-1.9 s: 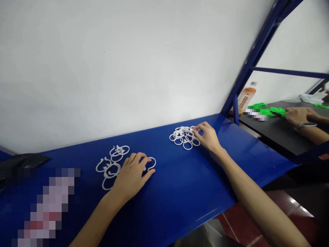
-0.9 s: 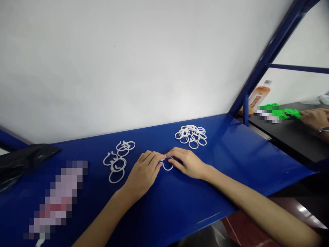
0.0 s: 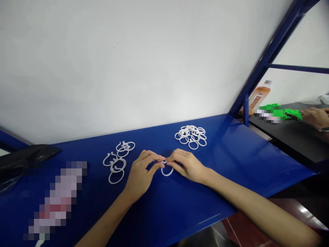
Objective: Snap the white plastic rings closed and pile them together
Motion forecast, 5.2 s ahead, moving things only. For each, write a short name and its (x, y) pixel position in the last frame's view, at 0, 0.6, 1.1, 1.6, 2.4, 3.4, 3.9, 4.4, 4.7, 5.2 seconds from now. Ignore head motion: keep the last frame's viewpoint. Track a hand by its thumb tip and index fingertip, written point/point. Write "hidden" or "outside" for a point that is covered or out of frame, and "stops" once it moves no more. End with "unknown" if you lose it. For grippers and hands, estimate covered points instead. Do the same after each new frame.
white plastic ring: (167, 169) (169, 157) (201, 134) hidden hidden hidden hidden hidden hidden hidden
white plastic ring: (130, 146) (130, 146) (130, 147) (142, 147) (171, 159) (169, 169) (180, 149) hidden hidden hidden
white plastic ring: (122, 148) (122, 148) (122, 148) (122, 148) (122, 148) (122, 148) (127, 148) (131, 149) (131, 146) (169, 156)
left hand: (163, 161)/(165, 161) (161, 157)/(162, 156) (134, 148)/(133, 149) (145, 150)/(145, 150) (168, 166)/(169, 153) (162, 162)/(161, 165) (150, 154)/(144, 146) (131, 151)/(131, 151) (132, 148)/(130, 146) (170, 169)/(167, 173)
right hand: (169, 164)/(167, 165) (172, 158)/(172, 156) (196, 132)/(198, 134) (195, 137)/(197, 137) (172, 157)/(171, 157) (170, 165)/(169, 167) (183, 144)/(178, 145) (196, 134)/(195, 135) (197, 133)/(197, 134) (169, 160)/(170, 159)

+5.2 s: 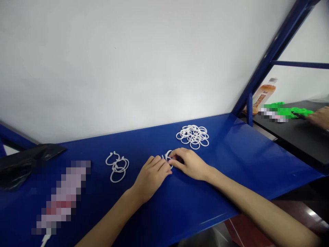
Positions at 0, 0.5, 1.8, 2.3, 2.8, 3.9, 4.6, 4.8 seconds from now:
white plastic ring: (170, 156) (166, 166) (169, 164) (166, 176) (172, 152) hidden hidden hidden
white plastic ring: hidden (159, 162) (155, 171) (155, 171) (155, 171) (162, 164) (166, 164) (167, 166)
left hand: (171, 169)/(167, 173) (171, 174)/(167, 172) (164, 159)/(162, 159) (163, 161)/(163, 170) (161, 157)/(162, 152) (168, 168)/(163, 156) (163, 159)/(163, 161) (165, 161)/(163, 162)
right hand: (170, 161)/(171, 159) (173, 161)/(166, 158) (171, 159)/(169, 158) (169, 171)/(170, 175) (178, 148)/(178, 149) (168, 162)/(166, 159) (167, 167)/(167, 160) (170, 161)/(167, 161)

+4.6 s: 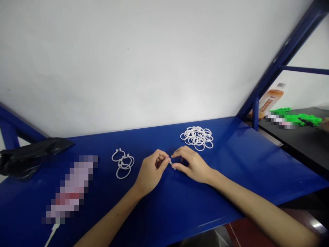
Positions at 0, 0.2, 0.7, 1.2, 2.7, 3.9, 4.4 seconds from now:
white plastic ring: (171, 163) (172, 165) (174, 174) (189, 140) hidden hidden hidden
white plastic ring: (129, 161) (129, 161) (129, 161) hidden (163, 160) (167, 156) (200, 130)
left hand: (169, 158)/(168, 160) (170, 160)/(168, 161) (168, 165)/(171, 163) (155, 150)/(153, 149) (169, 162)/(162, 155) (167, 163)/(164, 148) (148, 156)/(138, 159)
right hand: (172, 166)/(172, 160) (175, 161)/(172, 160) (176, 168)/(171, 172) (187, 141)/(184, 141) (173, 163)/(170, 160) (174, 154)/(170, 154) (199, 129)/(197, 128)

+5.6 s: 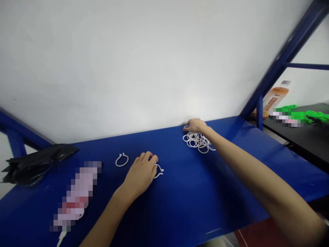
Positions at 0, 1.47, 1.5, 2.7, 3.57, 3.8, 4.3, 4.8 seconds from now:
white plastic ring: (156, 171) (166, 165) (167, 164) (166, 162) (171, 175) (171, 175) (204, 137) hidden
white plastic ring: hidden (150, 160) (149, 160) hidden (148, 164) (148, 164) (147, 163) (157, 164)
left hand: (155, 164)/(157, 163) (156, 158)/(155, 155) (156, 158)/(154, 154) (164, 155)/(166, 155) (174, 170)/(167, 169) (172, 167)/(167, 169) (144, 159)/(146, 157) (152, 160)/(153, 162)
right hand: (184, 129)/(188, 126) (173, 164)/(171, 164) (174, 163)/(171, 163) (170, 162)/(170, 165) (178, 167)/(173, 173) (175, 168)/(172, 173) (202, 133)/(198, 131) (193, 136)/(191, 135)

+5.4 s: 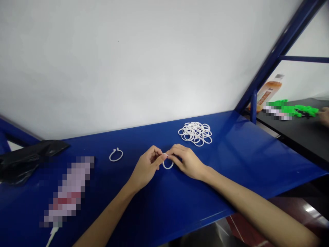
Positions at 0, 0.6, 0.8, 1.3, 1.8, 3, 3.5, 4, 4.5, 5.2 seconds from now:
white plastic ring: (168, 162) (175, 148) (200, 130) hidden hidden hidden hidden hidden hidden hidden
white plastic ring: (116, 155) (116, 155) (127, 155) (155, 156) (158, 156) (172, 153) (201, 125) hidden hidden hidden
pile of white plastic rings: (195, 133) (195, 133) (195, 133) (195, 133) (195, 133) (195, 133) (195, 133) (195, 133) (188, 136) (187, 137)
left hand: (166, 154)/(161, 159) (157, 149)/(152, 147) (139, 146)/(127, 144) (163, 157)/(163, 153) (155, 151)/(154, 155) (160, 149)/(159, 148) (157, 150)/(159, 147) (161, 154)/(161, 149) stops
right hand: (169, 156)/(165, 157) (180, 144)/(170, 143) (199, 126)/(194, 124) (201, 125)/(199, 125) (188, 130)/(186, 131) (175, 146)/(167, 146) (199, 123)/(196, 123) (188, 127)/(190, 119) (180, 136)/(182, 123) (184, 135)/(189, 124)

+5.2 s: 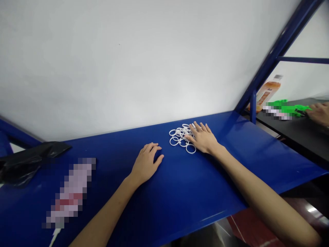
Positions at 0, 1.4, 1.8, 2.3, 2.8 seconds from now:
pile of white plastic rings: (187, 137) (197, 133) stops
right hand: (184, 136)/(189, 125) (179, 140)/(182, 128) (178, 143)/(181, 129) (172, 153)/(169, 138) (187, 135)/(190, 125)

